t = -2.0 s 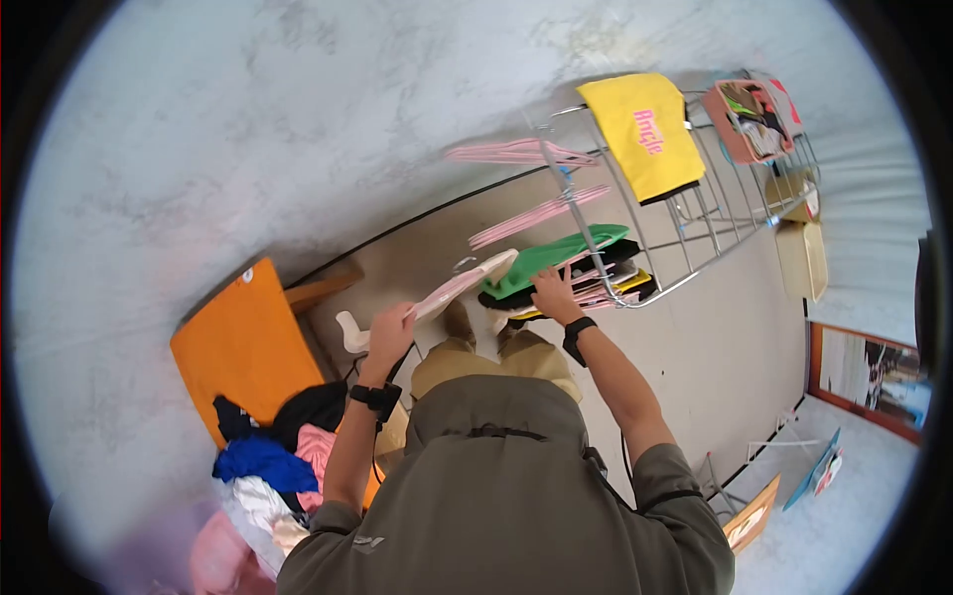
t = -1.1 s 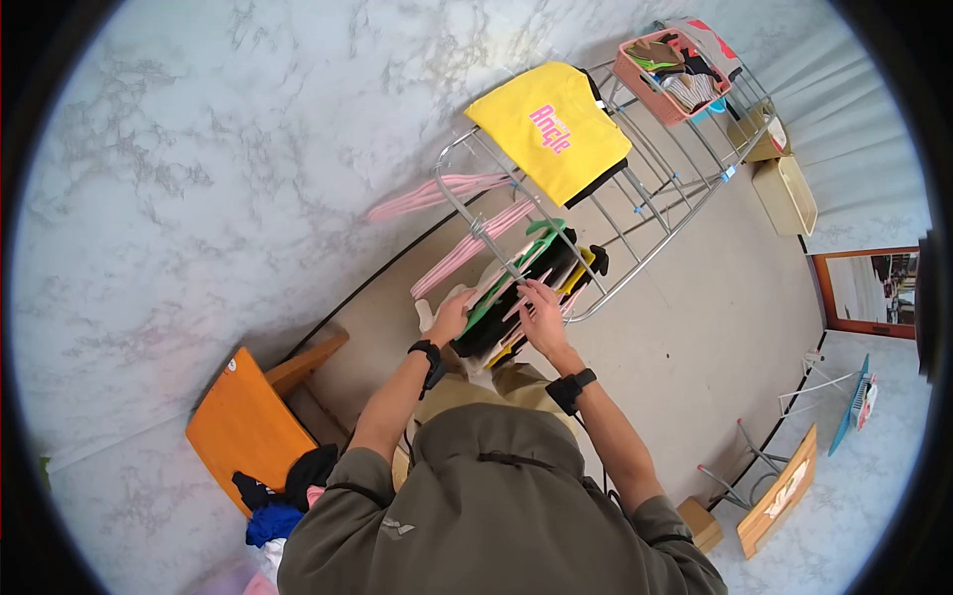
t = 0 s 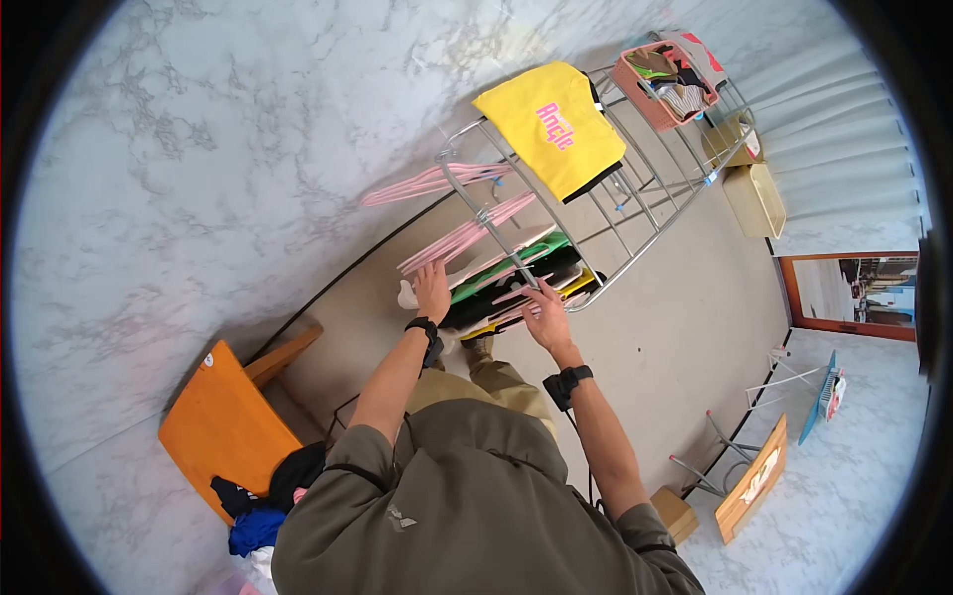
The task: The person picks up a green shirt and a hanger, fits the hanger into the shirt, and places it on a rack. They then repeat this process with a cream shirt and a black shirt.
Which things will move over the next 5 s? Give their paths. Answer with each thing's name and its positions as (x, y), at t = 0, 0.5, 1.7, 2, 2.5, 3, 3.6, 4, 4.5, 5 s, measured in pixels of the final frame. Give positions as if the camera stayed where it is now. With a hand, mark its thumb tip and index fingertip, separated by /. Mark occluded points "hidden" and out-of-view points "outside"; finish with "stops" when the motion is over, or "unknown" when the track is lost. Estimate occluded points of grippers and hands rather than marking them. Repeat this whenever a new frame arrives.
pink plastic hanger: (474, 238) (474, 238) (487, 247) (488, 244) (394, 320) (380, 471) (433, 578) outside outside outside
left hand: (440, 284)/(441, 261) (437, 274)/(435, 252) (448, 263)/(449, 257) (441, 274)/(445, 268) (361, 364)/(363, 356) (397, 509)/(392, 505) (437, 580)/(435, 577) outside outside outside
right hand: (525, 308)/(525, 291) (523, 312)/(524, 295) (524, 311)/(525, 295) (530, 309)/(531, 291) (479, 316)/(476, 301) (381, 430)/(357, 423) (394, 558)/(389, 558) outside outside outside

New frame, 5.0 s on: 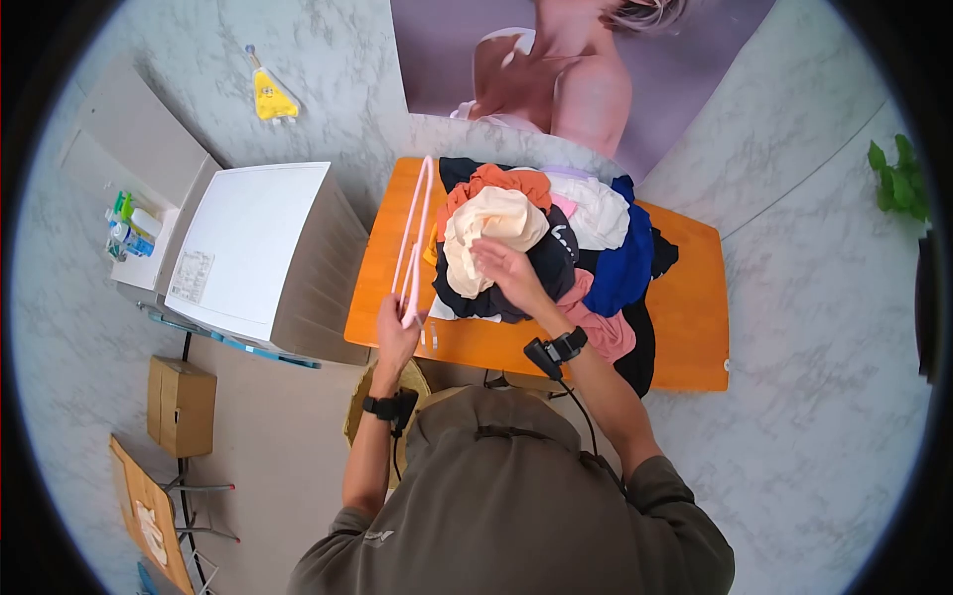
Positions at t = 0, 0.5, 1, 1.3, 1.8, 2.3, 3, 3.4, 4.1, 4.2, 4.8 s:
pink plastic hanger: (412, 268) (497, 165) (564, 120) (615, 178) (626, 282) (676, 389) (707, 470) (730, 422) (726, 398) (736, 393) (759, 425)
cream shirt with gold print: (488, 232) (500, 246) (556, 244) (578, 296) (647, 381) (701, 433) (736, 498) (727, 501) (709, 476) (698, 472) (681, 462)
left hand: (426, 311)/(408, 295) (507, 213)/(499, 197) (582, 179)/(562, 158) (616, 223)/(606, 214) (621, 321)/(620, 313) (661, 433)/(660, 413) (689, 503)/(694, 489) (713, 457)/(718, 445) (706, 420)/(713, 415) (716, 420)/(724, 413) (731, 454)/(745, 444)
right hand: (478, 266)/(473, 242) (530, 232)/(519, 202) (551, 280)/(603, 235) (593, 315)/(598, 296) (676, 393)/(678, 374) (735, 461)/(740, 440) (747, 536)/(760, 516) (739, 532)/(749, 515) (734, 513)/(740, 496) (716, 501)/(717, 486) (683, 470)/(678, 456)

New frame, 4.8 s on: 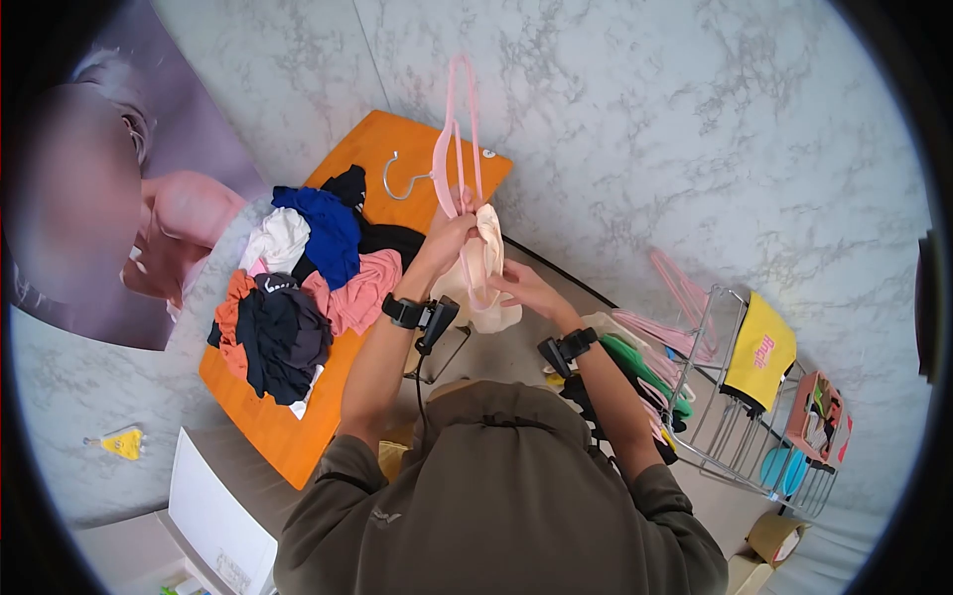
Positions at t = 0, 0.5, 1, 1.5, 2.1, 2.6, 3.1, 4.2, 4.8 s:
pink plastic hanger: (457, 178) (431, 181) (397, 206) (392, 227) (411, 206) (503, 243) (489, 263) (462, 275) (451, 272)
cream shirt with gold print: (484, 275) (485, 263) (493, 282) (486, 284) (519, 276) (537, 288) (534, 291) (502, 298) (493, 296)
left hand: (478, 224)/(470, 204) (461, 228)/(449, 207) (421, 244)/(411, 229) (412, 245)/(411, 244) (449, 233)/(460, 219) (510, 270)/(516, 270) (492, 287)/(497, 291) (462, 296)/(461, 310) (446, 270)/(451, 263)
right hand: (488, 280)/(487, 271) (517, 264)/(514, 246) (556, 258)/(543, 258) (537, 241)/(508, 221) (551, 221)/(518, 204) (580, 207)/(564, 210) (603, 200)/(600, 201) (571, 214)/(573, 167) (567, 210)/(559, 186)

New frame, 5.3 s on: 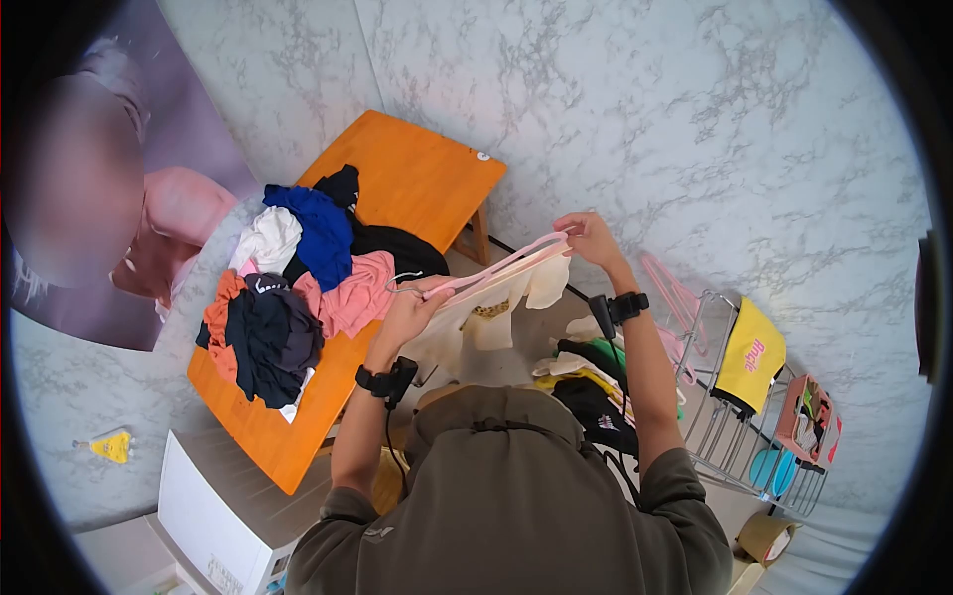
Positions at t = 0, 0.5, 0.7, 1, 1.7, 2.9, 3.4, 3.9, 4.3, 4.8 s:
pink plastic hanger: (454, 287) (463, 296) (475, 289) (476, 289) (518, 241) (530, 258) (508, 275) (478, 280) (476, 294) (491, 276)
cream shirt with gold print: (488, 305) (483, 316) (475, 322) (477, 320) (483, 298) (499, 296) (499, 309) (475, 312) (494, 315) (529, 315)
left hand: (450, 290)/(456, 284) (473, 299)/(475, 295) (484, 291)/(483, 287) (483, 289)/(482, 285) (391, 272)/(389, 263) (418, 278)/(419, 264) (439, 282)/(446, 273) (420, 276)/(423, 269) (426, 280)/(430, 275) (494, 271)/(496, 266)
right hand: (570, 241)/(554, 229) (546, 260)/(534, 255) (529, 273)/(517, 267) (522, 278)/(518, 267) (566, 259)/(567, 250) (584, 267)/(580, 256) (561, 277)/(558, 267) (554, 282)/(556, 268) (586, 324)/(592, 314) (629, 336)/(631, 326)

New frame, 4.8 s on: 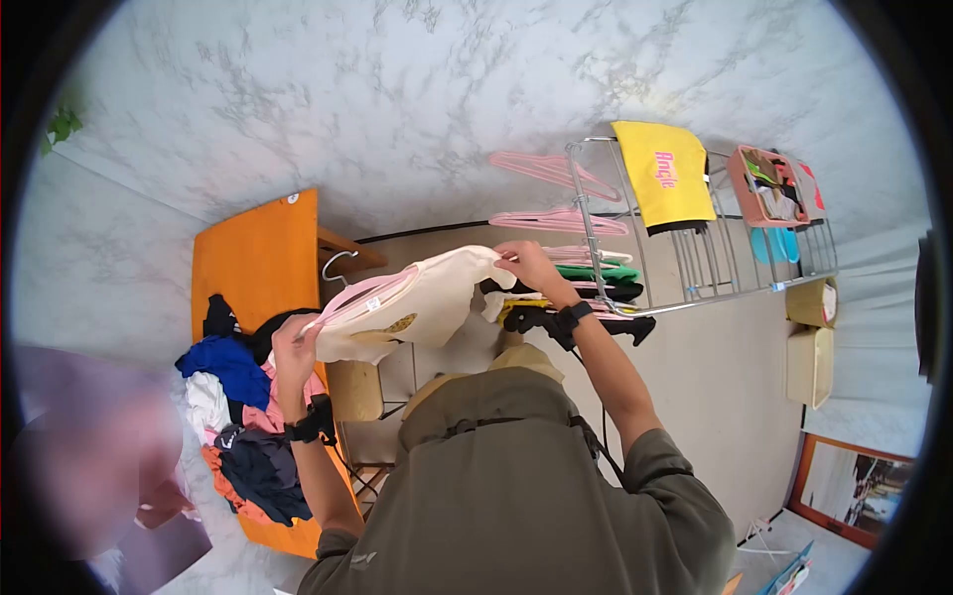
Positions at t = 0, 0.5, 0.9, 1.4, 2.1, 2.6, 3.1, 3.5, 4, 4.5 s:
cream shirt on a pink hanger: (584, 256) (553, 259) (553, 272) (553, 289) (550, 273) (550, 273) (550, 273) (550, 273) hidden hidden
pink plastic hanger: (362, 295) (372, 268) (453, 266) (536, 267) (552, 266) (552, 266) (552, 266) hidden hidden hidden
cream shirt with gold print: (405, 308) (412, 279) (467, 261) (540, 266) (549, 262) (549, 262) (549, 262) (549, 262) hidden hidden
pink plastic hanger: hidden hidden hidden (565, 219) (565, 219) (572, 235) (448, 274) (373, 410) (319, 467) (301, 512)
left hand: (317, 324)/(317, 318) (348, 283)/(346, 279) (441, 256)/(441, 252) (527, 255)/(538, 248) (537, 226)/(540, 212) (540, 240)/(539, 239) (409, 316)/(412, 314) (364, 465)/(362, 456) (339, 504)/(339, 502) (331, 530)/(333, 525)
right hand: (497, 263)/(494, 251) (543, 260)/(540, 251) (555, 275)/(549, 269) (558, 291)/(553, 285) (558, 300)/(556, 287) (574, 303)/(572, 291) (514, 311)/(505, 301) (392, 285)/(394, 267) (283, 353)/(279, 364) (241, 448)/(244, 453)

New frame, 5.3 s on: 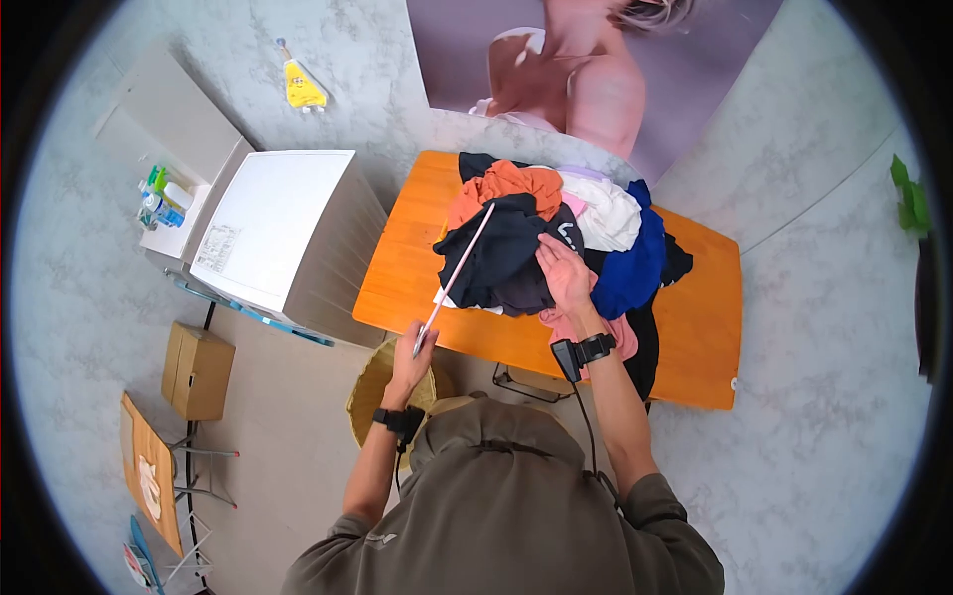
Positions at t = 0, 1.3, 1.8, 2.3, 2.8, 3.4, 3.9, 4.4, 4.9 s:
pink plastic hanger: (445, 290) (474, 185) (475, 149) (466, 128) (503, 164) (533, 177) (552, 195) (492, 189) (379, 198)
navy-black printed shirt: (488, 248) (507, 258) (550, 249) (530, 259) (544, 268) (528, 280) (520, 293) (509, 284) (483, 294)
left hand: (437, 333)/(427, 336) (476, 214)/(481, 202) (436, 195)/(451, 185) (450, 169)/(448, 159) (474, 202)/(481, 192) (542, 247)/(541, 205) (547, 264)/(548, 235) (517, 256)/(506, 239) (426, 240)/(412, 235)
right hand: (564, 249)/(547, 236) (571, 270)/(568, 255) (682, 240)/(669, 231) (620, 315)/(620, 300) (632, 235)/(620, 216) (563, 262)/(556, 219) (551, 274)/(547, 247) (538, 320)/(540, 303) (579, 304)/(577, 309)

